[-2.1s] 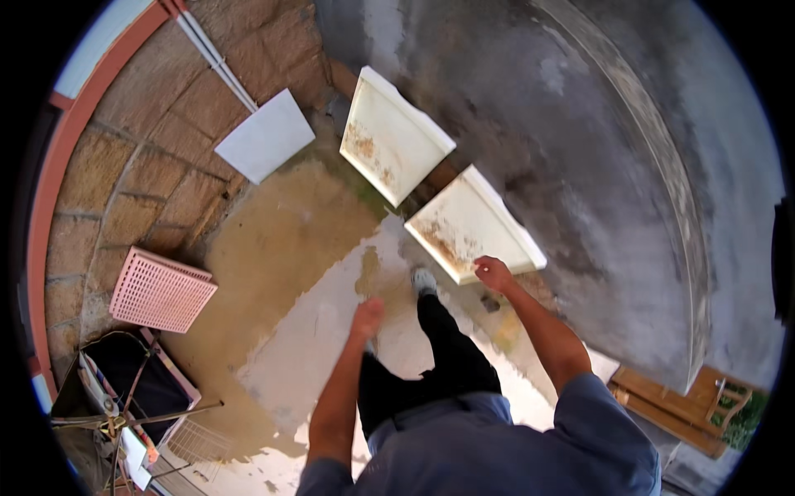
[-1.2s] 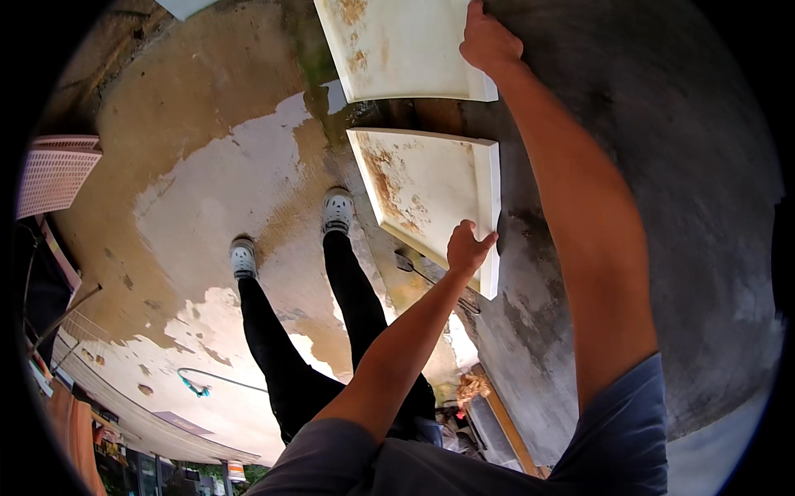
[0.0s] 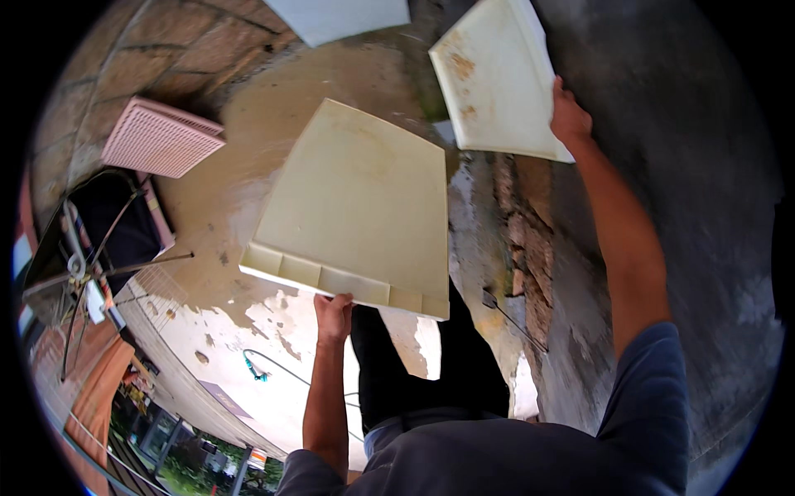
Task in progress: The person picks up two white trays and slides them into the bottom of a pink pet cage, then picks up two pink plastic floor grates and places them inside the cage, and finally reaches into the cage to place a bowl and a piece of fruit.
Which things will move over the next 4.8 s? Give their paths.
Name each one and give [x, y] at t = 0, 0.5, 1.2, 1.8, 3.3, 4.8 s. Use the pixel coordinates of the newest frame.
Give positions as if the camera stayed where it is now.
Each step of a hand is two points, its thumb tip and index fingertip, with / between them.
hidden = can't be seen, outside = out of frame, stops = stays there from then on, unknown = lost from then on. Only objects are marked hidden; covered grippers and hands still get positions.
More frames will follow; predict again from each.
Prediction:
stained white plastic tray: [354, 211] [256, 313] [231, 398] [222, 418] [136, 371] [156, 305]
stained white plastic tray: [499, 84] [457, 95] [401, 216] [252, 271] [193, 345] [220, 314]
left hand: [350, 295]/[345, 282] [299, 375]/[287, 362] [267, 410]/[262, 406] [250, 422]/[249, 421] [145, 380]/[144, 374] [160, 328]/[159, 324]
right hand: [558, 111]/[558, 78] [504, 108]/[514, 94] [465, 224]/[459, 199] [274, 270]/[264, 253] [199, 377]/[199, 370] [227, 348]/[230, 351]

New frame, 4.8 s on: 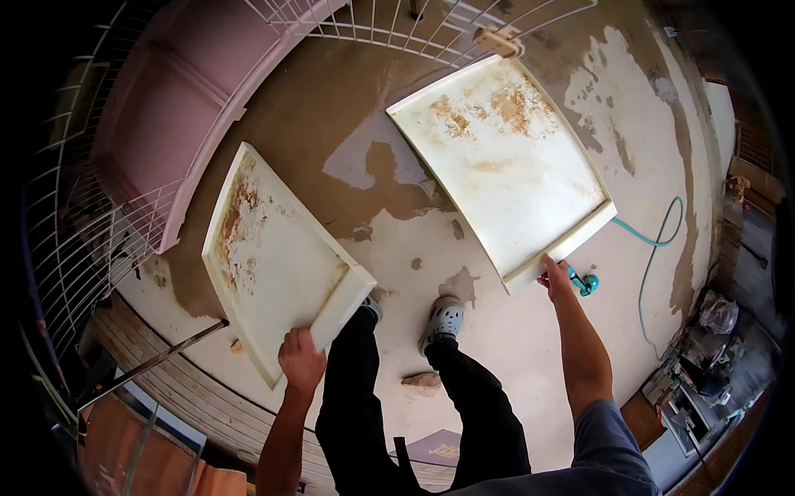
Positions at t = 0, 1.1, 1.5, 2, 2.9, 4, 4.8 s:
stained white plastic tray: [280, 258] [268, 237] [277, 232] [277, 236] [275, 227] stops
stained white plastic tray: [507, 167] [481, 154] stops
left hand: [315, 342]/[308, 328] [276, 311]/[268, 313] [271, 316]/[284, 309] [271, 320]/[282, 312] [275, 311]/[287, 303] [267, 304]/[280, 299] [268, 303]/[281, 300]
right hand: [546, 253]/[550, 260] [341, 192]/[350, 197] [349, 182]/[358, 186] [365, 202]/[374, 205] [358, 196]/[372, 205] [352, 194]/[367, 200] [350, 191]/[362, 190]

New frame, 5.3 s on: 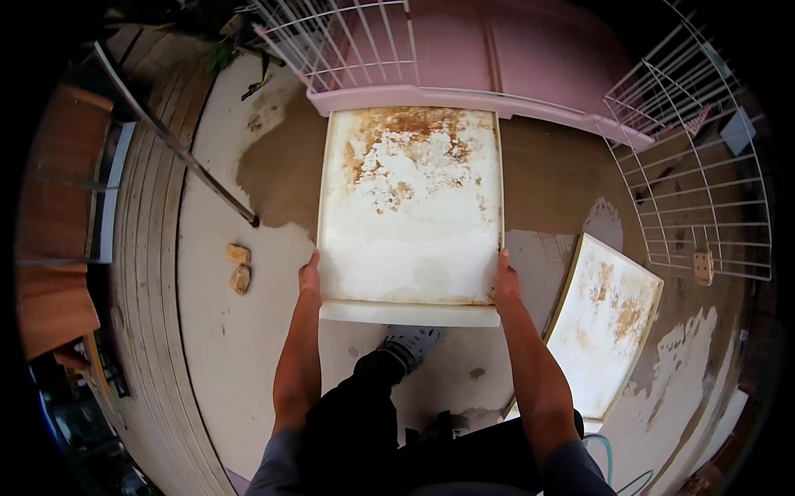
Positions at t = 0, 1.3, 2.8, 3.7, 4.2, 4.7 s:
stained white plastic tray: [412, 211] [415, 173] [420, 96] [438, 46] stops
left hand: [316, 248]/[320, 257] [322, 196]/[323, 213] [380, 181]/[379, 175] [432, 134]/[423, 111] [484, 125]/[490, 107] [467, 103]/[471, 93]
right hand: [504, 250]/[498, 262] [504, 212]/[496, 230] [472, 173]/[468, 179] [520, 239]/[515, 226] outside [492, 446]/[491, 451]

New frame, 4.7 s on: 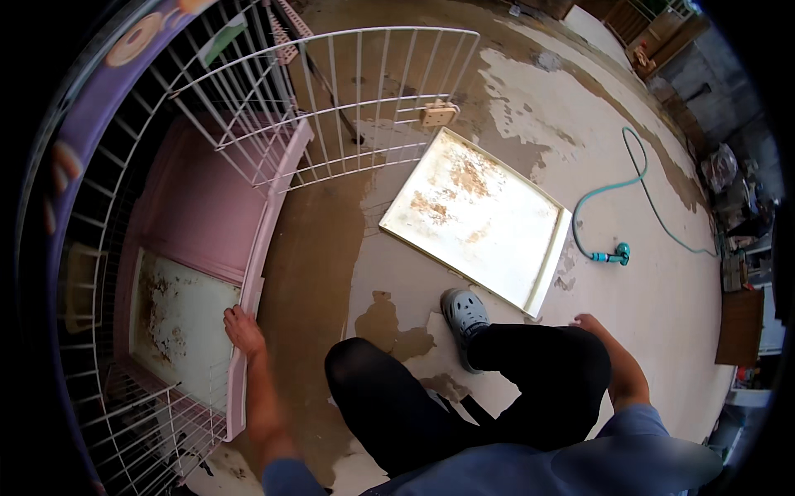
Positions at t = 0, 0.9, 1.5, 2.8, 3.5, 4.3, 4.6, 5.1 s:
stained white plastic tray: [482, 221] [481, 212] [486, 209] [382, 229] [369, 232] [368, 236] [368, 235] [359, 240]
left hand: [243, 318]/[235, 314] [284, 291]/[269, 288] [425, 260]/[419, 259] [303, 276]/[308, 281] [283, 277]/[291, 276] [304, 286]/[310, 275] [310, 285]/[321, 278] [312, 293]/[321, 284]
right hand: [561, 324]/[567, 321] [546, 274]/[554, 276] [563, 263]/[566, 262] [474, 258]/[480, 250] [458, 270]/[464, 259] [448, 265]/[455, 256] [458, 241]/[469, 233] [410, 162]/[421, 166]

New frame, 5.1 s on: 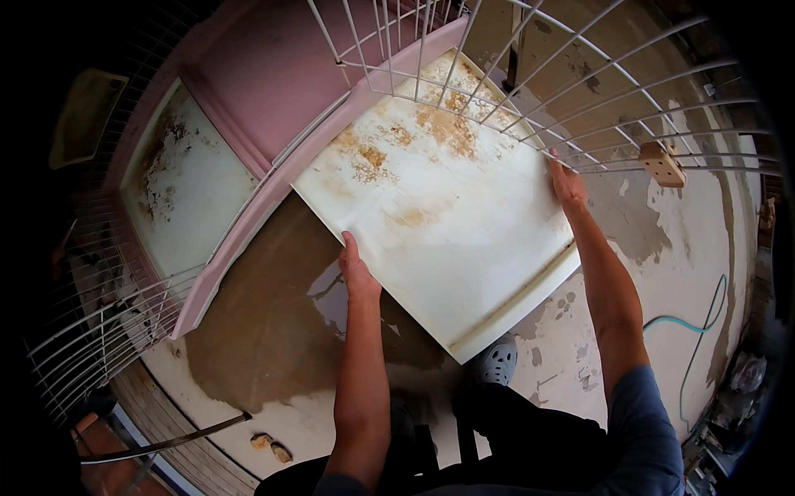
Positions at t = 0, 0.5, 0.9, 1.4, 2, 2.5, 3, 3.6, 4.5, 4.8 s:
left hand: [344, 233]/[361, 224] [344, 234]/[357, 226] [342, 233]/[355, 223] [350, 232]/[361, 227] [357, 232]/[358, 229] [360, 232]/[360, 226] [359, 228]/[361, 228] [382, 235]/[382, 228] [371, 233]/[374, 228] [380, 236]/[384, 233]
right hand: [551, 154]/[555, 163] [547, 152]/[556, 171] [549, 155]/[557, 171] [548, 150]/[556, 166] [547, 154]/[554, 170] [549, 147]/[558, 163] [549, 148]/[556, 163] [566, 146]/[572, 152] [559, 148]/[570, 166] [561, 144]/[568, 159]

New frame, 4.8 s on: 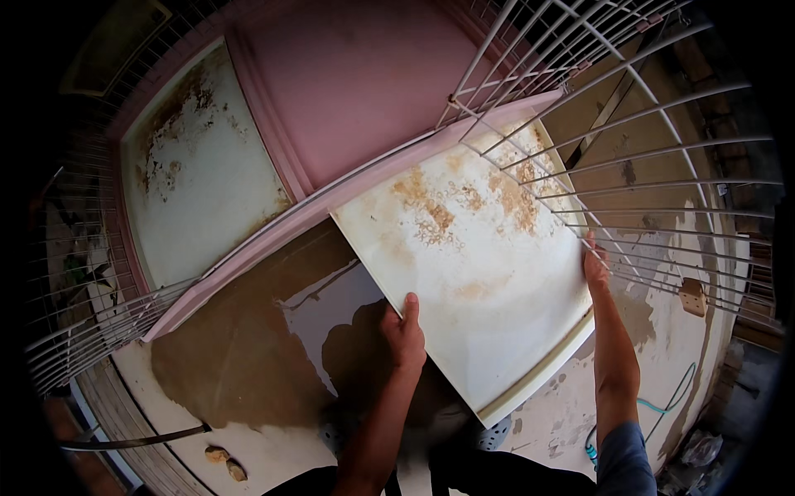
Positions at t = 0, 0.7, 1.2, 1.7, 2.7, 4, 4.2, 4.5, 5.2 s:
stained white plastic tray: [475, 258] [481, 251] [466, 221] [446, 223] [420, 102] [400, 61] [391, 65] [378, 54] [378, 54]
left hand: [409, 295]/[410, 288] [389, 277]/[387, 269] [375, 250]/[371, 242] [347, 229]/[327, 227] [313, 187]/[314, 180] [310, 190]/[310, 184] [316, 190]/[317, 184] [305, 190]/[308, 185] [307, 186]/[307, 183]
right hand: [587, 233]/[586, 247] [589, 240]/[587, 257] [566, 262]/[582, 250] [533, 336]/[528, 341] [499, 228]/[488, 224] [515, 161]/[503, 150] [506, 137]/[496, 128] [530, 172]/[517, 161] [483, 231]/[465, 233]

